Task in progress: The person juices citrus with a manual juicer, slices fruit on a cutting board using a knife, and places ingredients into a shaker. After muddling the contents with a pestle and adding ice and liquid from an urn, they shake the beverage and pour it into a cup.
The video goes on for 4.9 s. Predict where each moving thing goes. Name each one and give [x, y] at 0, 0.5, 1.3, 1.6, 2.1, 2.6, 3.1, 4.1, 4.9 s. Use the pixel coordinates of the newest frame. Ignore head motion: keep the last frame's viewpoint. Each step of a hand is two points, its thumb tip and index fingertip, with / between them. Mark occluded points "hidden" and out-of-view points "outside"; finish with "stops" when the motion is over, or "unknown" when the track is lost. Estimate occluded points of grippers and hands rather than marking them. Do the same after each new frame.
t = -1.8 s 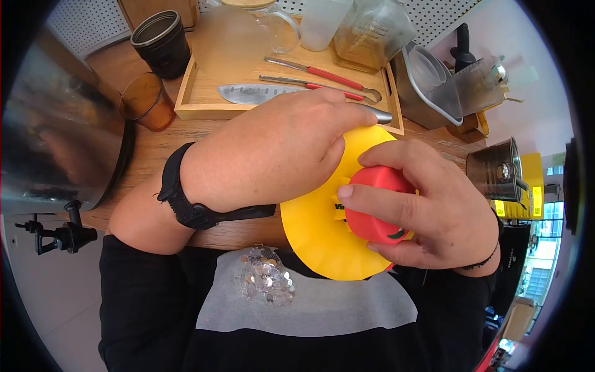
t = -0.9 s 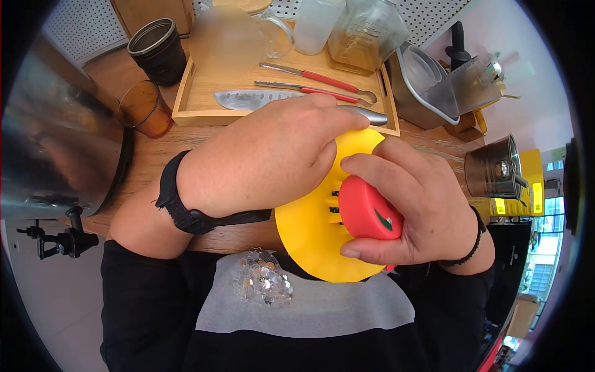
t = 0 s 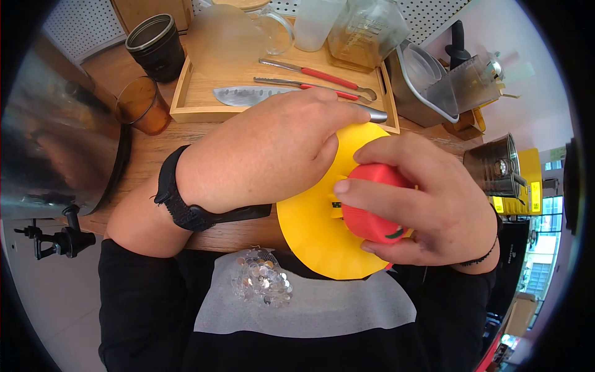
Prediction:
red juicer press cap: [377, 203] [375, 197] [373, 201] [374, 196] [374, 203] [372, 199] [375, 196] [379, 188] [372, 195]
right hand: [367, 245]/[348, 186] [365, 240]/[346, 185] [370, 242]/[340, 191] [360, 244]/[349, 160] [361, 241]/[348, 161] [366, 238]/[345, 167] [367, 241]/[355, 174] [366, 234]/[359, 155] [370, 238]/[347, 168]

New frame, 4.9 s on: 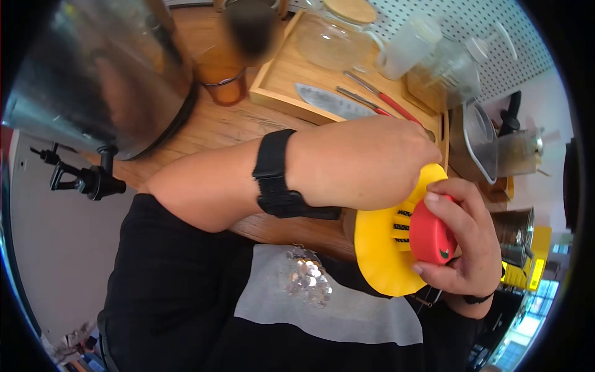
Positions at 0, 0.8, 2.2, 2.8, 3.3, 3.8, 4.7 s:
red juicer press cap: [433, 229] [432, 231] [443, 227] [447, 224] [443, 221] [432, 224] [431, 226]
left hand: [403, 168]/[427, 163] [403, 157]/[431, 150] [407, 165]/[436, 157] [403, 165]/[431, 153] stops
right hand: [416, 265]/[426, 201] [410, 262]/[425, 196] [410, 266]/[431, 199] [420, 261]/[435, 199] [421, 256]/[432, 201] [412, 260]/[423, 191] [412, 263]/[421, 212]

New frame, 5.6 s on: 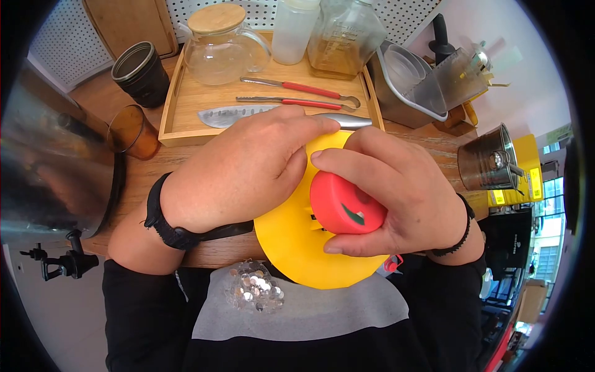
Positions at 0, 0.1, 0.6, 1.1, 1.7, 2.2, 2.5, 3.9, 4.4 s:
red juicer press cap: [348, 198] [353, 194] [351, 197] [352, 196] [345, 196] [344, 196] [351, 198] [360, 199] [358, 215]
right hand: [339, 244]/[318, 166] [343, 245]/[321, 169] [343, 244]/[322, 163] [344, 242]/[321, 174] [334, 246]/[304, 176] [328, 244]/[307, 167] [347, 251]/[318, 168] [357, 214]/[335, 176] [350, 239]/[339, 204]

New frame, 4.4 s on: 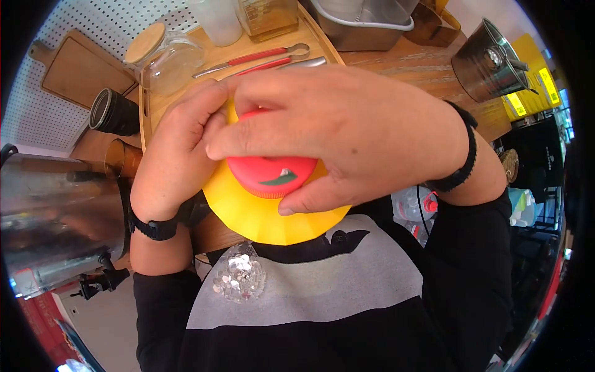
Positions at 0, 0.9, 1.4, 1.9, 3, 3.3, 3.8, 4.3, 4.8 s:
red juicer press cap: [271, 158] [266, 165] [266, 161] [274, 160] [270, 152] [271, 146] stops
right hand: [282, 186]/[231, 154] [284, 198]/[223, 155] [281, 200]/[222, 154] [288, 200]/[224, 155] [285, 194]/[215, 147] [291, 192]/[215, 141] [289, 191]/[221, 130] [293, 188]/[227, 133] [290, 191]/[225, 135]

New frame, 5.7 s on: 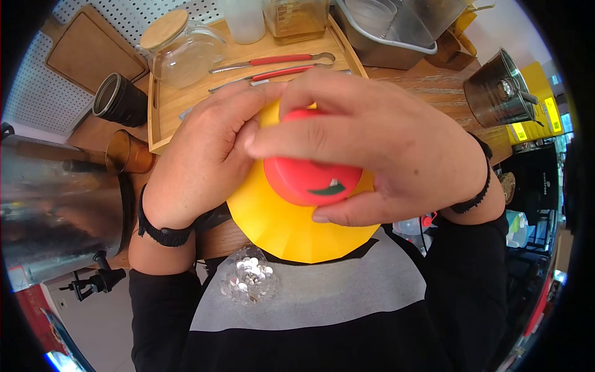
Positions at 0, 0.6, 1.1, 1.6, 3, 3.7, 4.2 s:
red juicer press cap: [312, 161] [319, 154] [325, 175] [315, 161] [296, 165] [304, 195] [300, 175]
left hand: [255, 122]/[286, 92] [258, 121]/[278, 95] [262, 108]/[276, 88] [264, 110]/[274, 81] [259, 103]/[269, 83] [269, 109]/[274, 88] [269, 106]/[273, 86]
right hand: [322, 207]/[266, 146] [324, 179]/[271, 135] [330, 215]/[277, 138] [310, 215]/[280, 122] [287, 201]/[262, 134] [307, 216]/[260, 173] [298, 194]/[264, 158]

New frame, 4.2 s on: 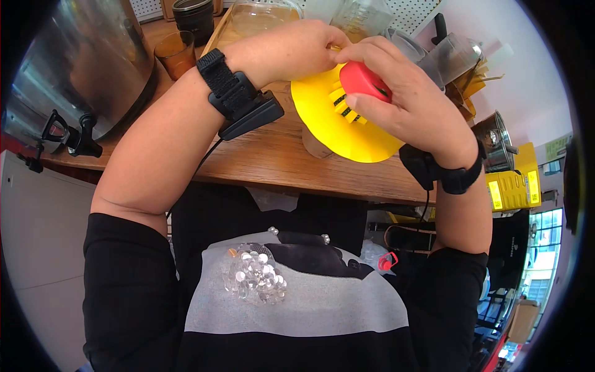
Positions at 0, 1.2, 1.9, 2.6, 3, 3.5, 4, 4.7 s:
red juicer press cap: [365, 83] [366, 91] [365, 88] [363, 84] [364, 83] [369, 88] [374, 92] [367, 80]
right hand: [358, 97]/[346, 64] [356, 110]/[340, 64] [349, 108]/[346, 64] [347, 104]/[350, 63] [349, 103]/[346, 57] [357, 111]/[342, 62] [364, 114]/[347, 63] [351, 99]/[348, 54]

